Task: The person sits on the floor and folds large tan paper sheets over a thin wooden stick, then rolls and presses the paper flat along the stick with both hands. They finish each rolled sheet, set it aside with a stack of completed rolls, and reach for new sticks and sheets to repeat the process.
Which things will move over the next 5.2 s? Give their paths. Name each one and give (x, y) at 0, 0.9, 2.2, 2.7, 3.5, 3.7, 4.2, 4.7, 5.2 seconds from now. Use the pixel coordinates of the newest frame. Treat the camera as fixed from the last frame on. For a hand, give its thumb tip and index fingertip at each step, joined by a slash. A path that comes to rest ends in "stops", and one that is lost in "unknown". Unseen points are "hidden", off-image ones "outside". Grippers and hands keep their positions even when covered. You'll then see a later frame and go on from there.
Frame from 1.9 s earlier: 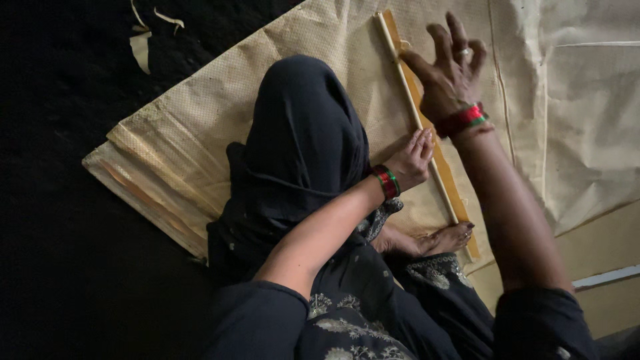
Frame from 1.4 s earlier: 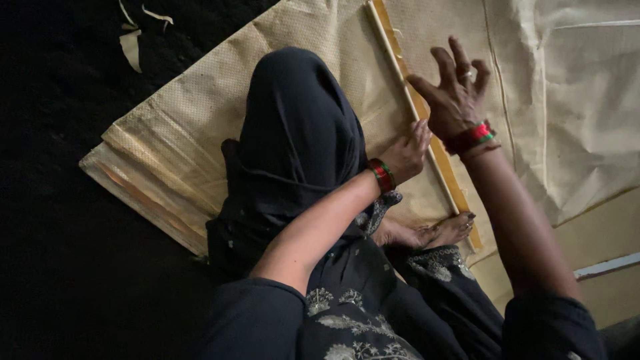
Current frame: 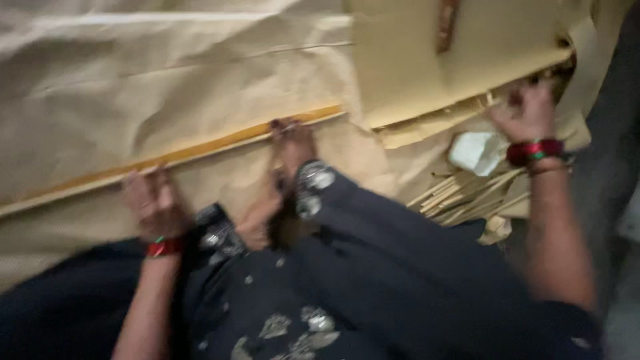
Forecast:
rolled tan paper tube: (165, 163) (162, 162) (196, 127) (193, 128) (204, 125) (201, 125) (197, 131) (192, 138) (187, 143)
white plastic cup: (477, 152) (464, 150) hidden hidden hidden hidden (427, 161) stops
left hand: (167, 185)/(160, 164) (151, 183)/(146, 168) (216, 142)/(204, 121) (218, 140)/(206, 117) (214, 141)/(203, 118) (214, 144)/(203, 121) (207, 152)/(199, 128) (204, 158)/(193, 134) (199, 164)/(190, 139)
right hand: (479, 112)/(494, 97) (294, 148)/(297, 127) (208, 111)/(179, 126) (170, 115)/(111, 137) (212, 100)/(175, 119) (230, 104)/(198, 123) (265, 101)/(228, 112) (277, 99)/(262, 112) (313, 99)/(290, 104)

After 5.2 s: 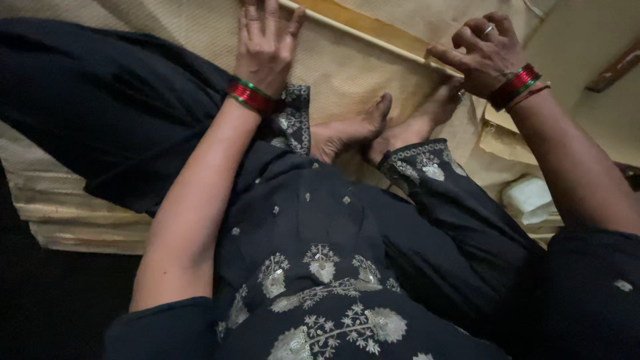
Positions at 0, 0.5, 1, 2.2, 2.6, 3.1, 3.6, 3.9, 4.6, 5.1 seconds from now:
rolled tan paper tube: (295, 6) (283, 7) (277, 9) (280, 7) (281, 3) (292, 5) (293, 6) (278, 6) outside outside
left hand: (288, 39)/(302, 4) (274, 41)/(290, 9) (267, 46)/(285, 12) (274, 41)/(292, 9) (278, 37)/(300, 7) (292, 36)/(308, 2) (299, 38)/(312, 2) (291, 45)/(303, 9) outside outside
right hand: (447, 58)/(424, 45) (471, 58)/(447, 56) (489, 74)/(462, 73) (450, 64)/(427, 52) (428, 54)/(413, 44) (391, 37)/(374, 26) (375, 39)/(361, 14) (343, 12)/outside outside outside

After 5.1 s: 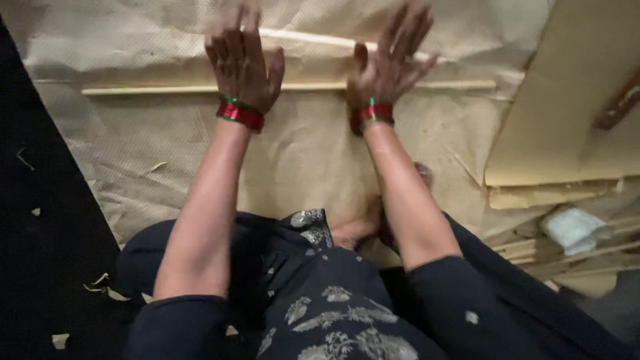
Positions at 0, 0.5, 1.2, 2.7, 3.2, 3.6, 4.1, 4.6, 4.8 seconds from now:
rolled tan paper tube: (292, 87) (288, 84) (287, 153) (306, 110) (297, 162) (299, 124) (288, 151) (283, 108) (284, 133)
left hand: (278, 52)/(254, 10) (301, 89)/(283, 75) (242, 119)/(205, 90) (202, 69)/(169, 42) (190, 156)/(139, 134) (155, 64)/(124, 40) (237, 148)/(193, 131) (221, 36)/(190, 19) (242, 113)/(194, 79)
right hand: (356, 30)/outside (471, 107)/(494, 51) (412, 128)/(450, 106) (441, 100)/(466, 80) (417, 146)/(456, 125) unknown

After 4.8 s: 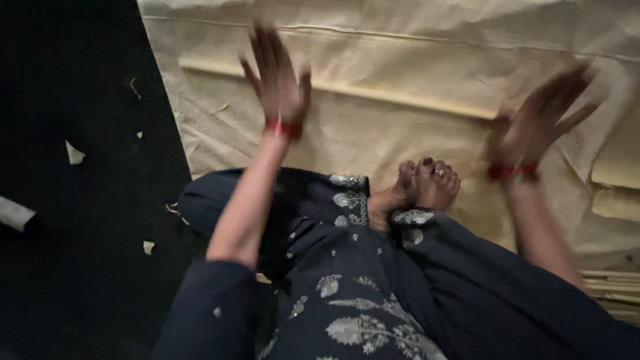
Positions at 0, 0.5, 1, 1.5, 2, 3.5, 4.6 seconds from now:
rolled tan paper tube: (350, 91) (354, 108) (356, 70) (373, 138) (364, 104) (354, 95) (343, 81)
left hand: (311, 66)/(272, 29) (369, 92)/(348, 57) (337, 75)/(305, 36) (320, 124)/(293, 99) (322, 67)/(296, 31) (248, 55)/(216, 20) (345, 54)/(319, 18)
right hand: (498, 111)/(561, 72) (467, 111)/(519, 79) (481, 103)/(549, 60) (485, 130)/(539, 104) (488, 95)/(546, 49) (507, 107)/(562, 77) (504, 97)/(565, 57)

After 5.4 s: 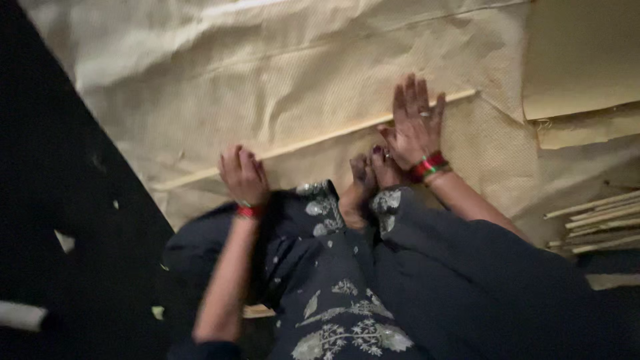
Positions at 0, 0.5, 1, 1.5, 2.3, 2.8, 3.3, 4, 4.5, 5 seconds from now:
rolled tan paper tube: (315, 141) (313, 97) (326, 146) (321, 101) (313, 115) (334, 145) (307, 87) (301, 106) (304, 103) (342, 88)
left hand: (261, 153)/(245, 143) (236, 110)/(202, 93) (335, 140)/(304, 120) (299, 63)/(266, 38) (239, 67)/(197, 47) (238, 156)/(204, 152) (193, 49)/(147, 28) (190, 97)/(151, 80) (222, 104)/(181, 84) (337, 93)/(324, 96)
right hand: (375, 117)/(401, 72) (359, 56)/(374, 18) (400, 109)/(434, 74) (384, 66)/(412, 19) (401, 82)/(432, 39) (427, 126)/(459, 85) (409, 36)/outside (430, 76)/(463, 29) (437, 77)/(476, 33) outside

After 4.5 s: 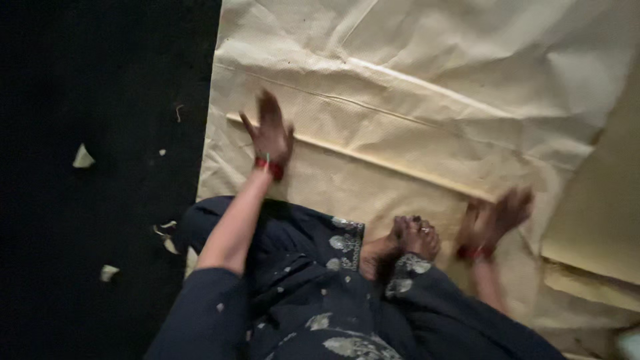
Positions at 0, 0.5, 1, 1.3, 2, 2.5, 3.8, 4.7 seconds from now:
rolled tan paper tube: (365, 158) (401, 162) (466, 161) (464, 233) (457, 196) (137, 178) hidden hidden
thin metal rod: hidden hidden hidden hidden outside outside (511, 97) (362, 149)
left hand: (296, 125)/(274, 94) (399, 164)/(386, 161) (442, 127)/(440, 136) (382, 164)/(370, 143) (374, 254)/(380, 247) (140, 194)/(136, 194) (439, 182)/(469, 158) (364, 154)/(373, 158)
right hand: (478, 192)/(522, 176) (587, 140)/(551, 137) unknown

